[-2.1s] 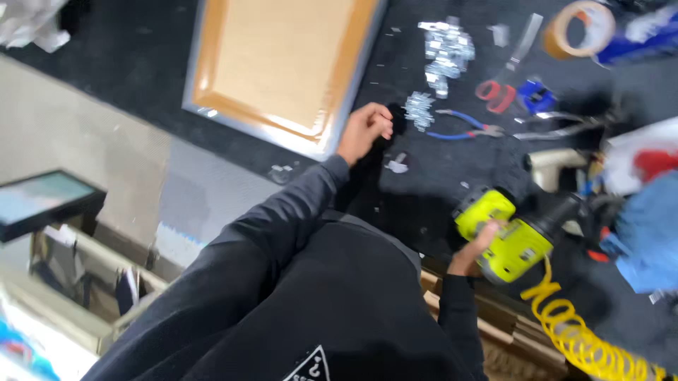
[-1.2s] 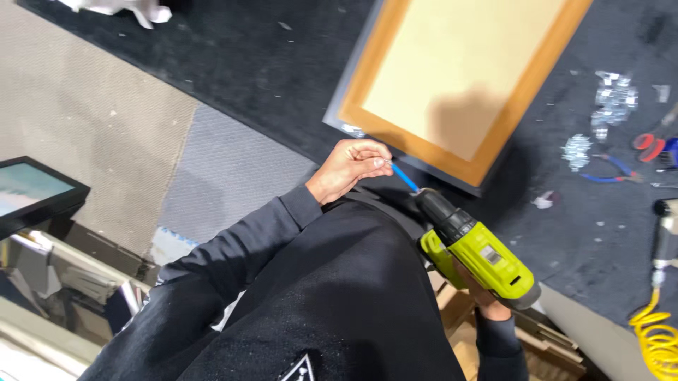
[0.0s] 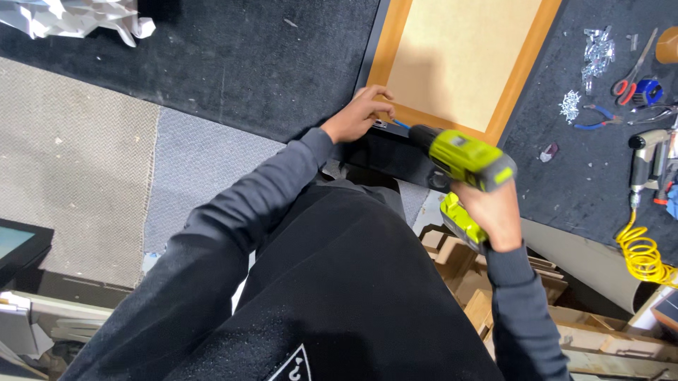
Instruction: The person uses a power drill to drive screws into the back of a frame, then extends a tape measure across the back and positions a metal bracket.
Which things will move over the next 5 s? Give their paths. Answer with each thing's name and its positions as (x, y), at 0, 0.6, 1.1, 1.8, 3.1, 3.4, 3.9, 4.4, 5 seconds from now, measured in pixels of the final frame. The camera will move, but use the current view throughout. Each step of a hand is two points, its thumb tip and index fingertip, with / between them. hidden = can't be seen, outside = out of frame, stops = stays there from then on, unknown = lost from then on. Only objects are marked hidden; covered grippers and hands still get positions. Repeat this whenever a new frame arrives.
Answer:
lime green cordless drill: (464, 164) (442, 148) (438, 145) (429, 148) (428, 147) (426, 146) (425, 145) (428, 146) (474, 162)
left hand: (376, 116)/(392, 119) (371, 123)/(388, 125) (378, 125)/(383, 116) (383, 125)/(382, 115) (378, 125)/(377, 118) (378, 124)/(377, 118) (378, 124)/(377, 118) (377, 125)/(378, 116) (372, 131)/(380, 115)
right hand: (448, 179)/(458, 157) (429, 168)/(450, 155) (427, 166)/(445, 153) (421, 160)/(442, 151) (427, 171)/(436, 143) (424, 169)/(435, 145) (426, 169)/(433, 145) (427, 169)/(439, 155) (468, 183)/(467, 149)

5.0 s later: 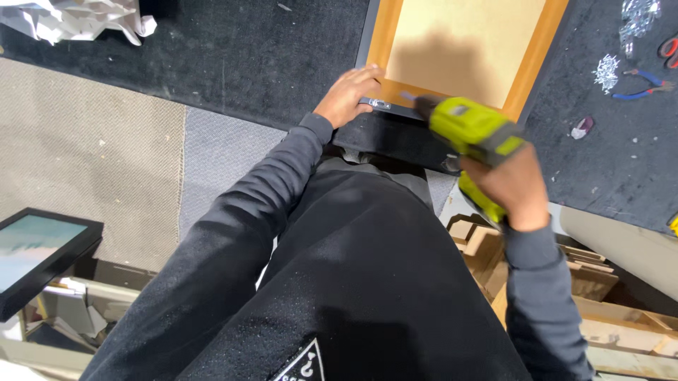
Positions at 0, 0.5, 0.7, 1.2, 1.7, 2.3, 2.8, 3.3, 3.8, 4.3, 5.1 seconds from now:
lime green cordless drill: (472, 135) (623, 222) outside outside outside (625, 191) (521, 190) (472, 177) (422, 120) (408, 116) (400, 118)
small silver screw: hidden hidden hidden hidden hidden (602, 95) (449, 113) (364, 111) (366, 100) hidden hidden
left hand: (371, 112)/(378, 94) (331, 88)/(339, 77) (385, 59)/(390, 60) (605, 56)/(631, 50) (610, 51)/(619, 56) (596, 100)/(605, 91) (448, 115)/(457, 108) (364, 116)/(373, 105) (361, 99)/(379, 99) (369, 95)/(383, 98) (354, 97)/(365, 75)
right hand: (466, 159)/(465, 122) (590, 212)/(595, 204) (647, 223)/(668, 213) outside outside (598, 201)/(606, 199) (498, 201)/(507, 186) (458, 201)/(474, 179) (411, 145)/(438, 130) (402, 142)/(428, 130) (399, 145)/(412, 125)

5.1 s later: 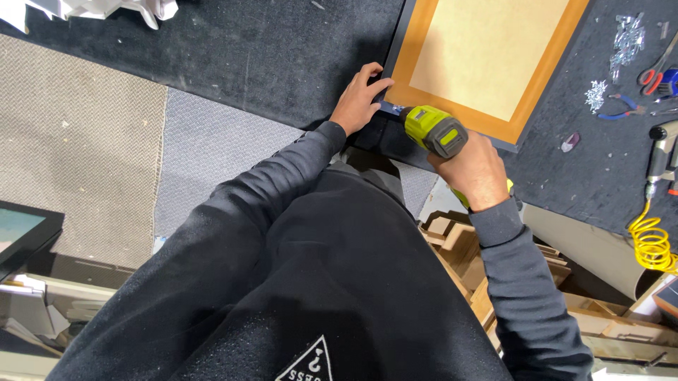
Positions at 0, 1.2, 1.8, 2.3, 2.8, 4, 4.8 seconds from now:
lime green cordless drill: (434, 132) (436, 129) (435, 127) (440, 127) (646, 184) (635, 194) (677, 193)
left hand: (374, 104)/(390, 84) (377, 105)/(389, 85) (377, 105)/(389, 84) (376, 107)/(388, 85) (399, 94)/(407, 74) (620, 44)/(625, 47) (624, 47)/(628, 44)
right hand: (434, 158)/(444, 140) (435, 156)/(445, 138) (437, 152)/(442, 137) (443, 155)/(451, 137) (604, 185)/(617, 176) (621, 193)/(623, 184) (620, 227)/(643, 227)

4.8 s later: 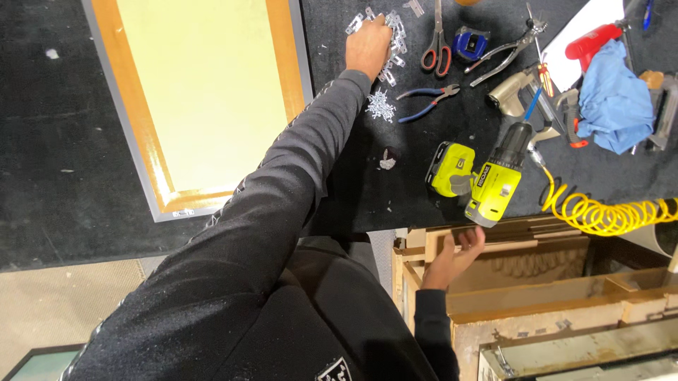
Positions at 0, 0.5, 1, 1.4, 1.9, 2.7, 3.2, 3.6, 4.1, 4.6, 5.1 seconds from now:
small metal hanger bracket: hidden hidden (297, 227) (277, 225) (283, 221) (289, 195) stops
left hand: (381, 45)/(380, 42) (377, 61)/(380, 70) (295, 232)/(291, 224) (274, 229)/(273, 220) (277, 223)/(277, 216) (287, 206)/(281, 194) (290, 201)/(284, 196) stops
right hand: (451, 237)/(477, 228) (417, 252)/(425, 243) (305, 223)/(305, 214) (286, 227)/(284, 212) (280, 228)/(280, 215) (298, 194)/(298, 186) (302, 199)/(299, 192) (300, 198)/(297, 192) (299, 199)/(297, 196) stops

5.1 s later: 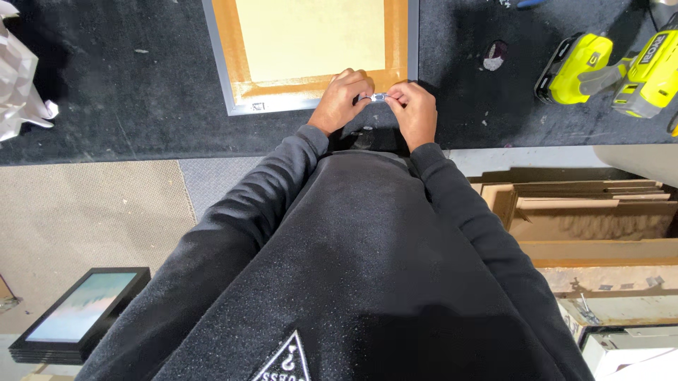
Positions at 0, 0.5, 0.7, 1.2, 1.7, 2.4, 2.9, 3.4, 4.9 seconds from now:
left hand: (373, 102)/(366, 98) (372, 104)/(366, 97) (366, 97)/(369, 93) (379, 105)/(376, 90) stops
right hand: (387, 99)/(389, 94) (388, 99)/(392, 89) (411, 101)/(417, 94) (503, 130)/(517, 128) (507, 151)/(511, 151) (502, 167)/(507, 163) (493, 174)/(497, 170) (489, 178)/(493, 173) (495, 177)/(497, 172)

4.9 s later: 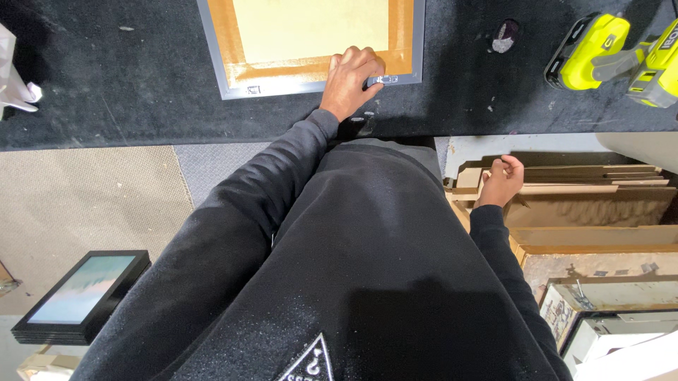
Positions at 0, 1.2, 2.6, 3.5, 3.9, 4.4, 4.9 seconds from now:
small metal hanger bracket: (386, 79) (384, 78) hidden (366, 63) outside stops
blue tape measure: hidden hidden hidden (279, 124) (346, 94) (407, 110) (429, 91)
left hand: (380, 86)/(380, 75) (319, 159)/(327, 158) (356, 168)/(364, 172) (280, 123)/(290, 108) (343, 92)/(346, 76) (391, 110)/(393, 103) (397, 95)/(396, 95)
right hand: (498, 164)/(501, 159) (523, 129)/(532, 124) outside (366, 58)/(361, 57) (326, 111)/(329, 75) (397, 128)/(390, 96) (433, 103)/(414, 86)

